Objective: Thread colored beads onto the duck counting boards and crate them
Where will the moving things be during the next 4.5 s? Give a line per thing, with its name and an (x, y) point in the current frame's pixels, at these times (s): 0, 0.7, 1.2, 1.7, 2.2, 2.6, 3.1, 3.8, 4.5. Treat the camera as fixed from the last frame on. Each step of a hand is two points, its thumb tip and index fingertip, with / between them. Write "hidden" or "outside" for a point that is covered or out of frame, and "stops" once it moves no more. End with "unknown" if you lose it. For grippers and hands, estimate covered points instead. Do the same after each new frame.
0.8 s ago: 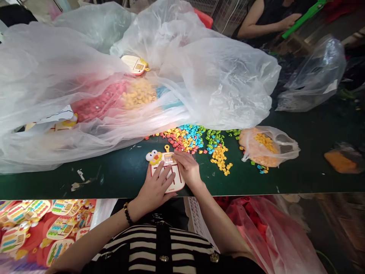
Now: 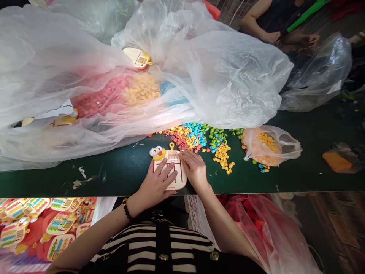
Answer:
red bead: hidden hidden hidden hidden (175, 162) (168, 162) (160, 162) (160, 160) hidden
left hand: (175, 190)/(176, 173) (174, 190)/(171, 162) (171, 187)/(166, 165) (169, 185)/(165, 165) (168, 185)/(167, 173) (165, 187)/(162, 174) (166, 183)/(162, 160) (170, 184)/(169, 165) (171, 186)/(166, 179)
right hand: (182, 157)/(176, 155) (186, 155)/(181, 149) (177, 172)/(174, 160) (175, 170)/(173, 157) (174, 162)/(170, 157) (184, 162)/(181, 157) (168, 162)/(162, 159) (181, 153)/(178, 151) (174, 172)/(176, 157)

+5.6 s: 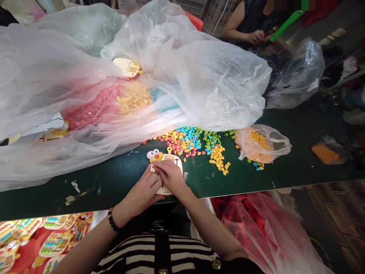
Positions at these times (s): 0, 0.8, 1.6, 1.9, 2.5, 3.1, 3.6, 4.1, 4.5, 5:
left hand: (164, 193)/(163, 187) (168, 195)/(164, 172) (168, 192)/(167, 173) (166, 192)/(170, 178) (163, 193)/(168, 177) (170, 194)/(164, 172) (167, 195)/(164, 174) (171, 200)/(159, 171) (166, 212)/(163, 189) (156, 194)/(151, 174)
right hand: (159, 167)/(151, 162) (188, 155)/(183, 152) (172, 155)/(169, 151) (173, 155)/(169, 153) (174, 157)/(168, 157) (172, 155)/(169, 156) (174, 160)/(168, 155) (171, 170)/(171, 160) (171, 171)/(171, 162) (159, 183)/(149, 176)

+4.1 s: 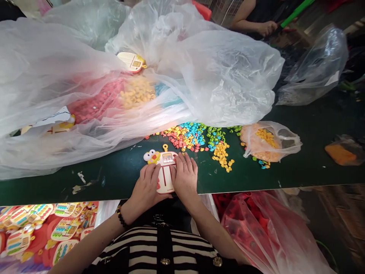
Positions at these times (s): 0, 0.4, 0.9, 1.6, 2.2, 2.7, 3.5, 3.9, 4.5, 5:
yellow bead: hidden hidden hidden (182, 151) (173, 153) (172, 161) (164, 179) stops
yellow bead: hidden hidden hidden hidden hidden hidden (185, 146) (175, 152) (174, 151) (177, 153)
left hand: (172, 194)/(161, 165) (167, 205)/(165, 183) (157, 188)/(153, 168) (172, 188)/(166, 164) (171, 187)/(167, 167) stops
right hand: (173, 165)/(173, 155) (174, 166)/(173, 157) (161, 177)/(151, 170) (184, 154)/(180, 151) (177, 157)/(170, 151) (173, 163)/(167, 163) (188, 149)/(182, 146) (175, 160)/(169, 152) (176, 160)/(171, 152) (178, 153)/(173, 153)

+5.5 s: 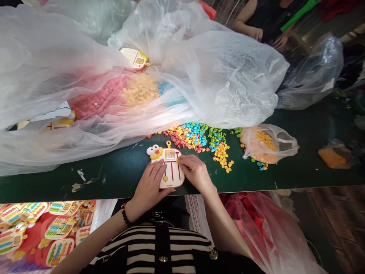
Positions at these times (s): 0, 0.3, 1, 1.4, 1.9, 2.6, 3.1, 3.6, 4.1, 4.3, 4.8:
yellow bead: (177, 161) (164, 160) hidden hidden hidden (166, 175) (166, 175) (166, 175) (166, 175) (166, 175) hidden
yellow bead: hidden hidden hidden hidden hidden (191, 144) (187, 140) (176, 150) (171, 162) (166, 163) hidden
left hand: (173, 186)/(168, 165) (172, 186)/(165, 161) (170, 186)/(170, 172) (170, 186)/(170, 172) (171, 186)/(169, 170) (170, 187)/(161, 157) (170, 186)/(171, 165) (171, 186)/(171, 166) (170, 185)/(170, 166) (170, 184)/(168, 164) (174, 184)/(174, 167)
right hand: (179, 160)/(174, 162) (170, 158)/(166, 158) (188, 151)/(184, 147) (179, 156)/(173, 151) (178, 156)/(171, 152) (189, 145)/(186, 142) (191, 143)/(186, 142) (180, 152)/(175, 150) (172, 171)/(167, 162) (171, 173)/(161, 169) (198, 143)/(194, 139)

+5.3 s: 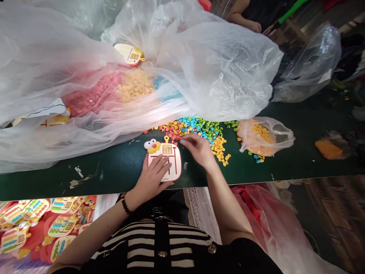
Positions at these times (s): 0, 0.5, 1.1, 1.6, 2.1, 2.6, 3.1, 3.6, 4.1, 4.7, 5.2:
blue bead: (182, 142) (172, 155) (170, 176) stops
blue bead: hidden hidden hidden hidden hidden hidden (192, 135) (173, 147) (174, 146) (172, 160) (170, 172)
left hand: (172, 180)/(172, 165) (172, 179)/(169, 158) (172, 180)/(172, 164) (172, 180)/(173, 165) (171, 180)/(170, 158) (174, 180)/(173, 162) (174, 181)/(174, 166) (173, 180)/(174, 167) (173, 181)/(174, 168) (172, 181)/(174, 168) (173, 180)/(172, 161)
right hand: (184, 139)/(181, 138) (175, 156)/(171, 151) (185, 129)/(180, 126) (176, 144)/(171, 145) (176, 160)/(170, 152) (189, 132)/(185, 130) (193, 135)/(191, 133) (174, 155)/(167, 149) (176, 153)/(171, 145) (175, 162)/(169, 153) (192, 142)/(187, 136)

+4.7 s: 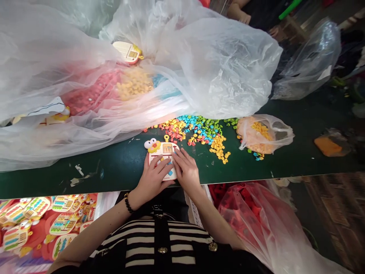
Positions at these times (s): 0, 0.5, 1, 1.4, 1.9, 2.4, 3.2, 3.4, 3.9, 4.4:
blue bead: (171, 158) (170, 169) stops
blue bead: hidden (193, 135) (188, 137) (172, 143) (170, 163) hidden hidden hidden hidden hidden
green bead: hidden hidden hidden hidden hidden hidden (199, 127) (195, 133) (172, 148) (177, 173)
right hand: (174, 159)/(168, 150) (191, 140)/(186, 133) (187, 137)/(183, 133) (175, 151)/(168, 142) (174, 159)/(170, 148) (212, 132)/(208, 127) (201, 131)/(198, 125) (193, 133)/(189, 132) (174, 154)/(166, 146) (197, 134)/(195, 136)

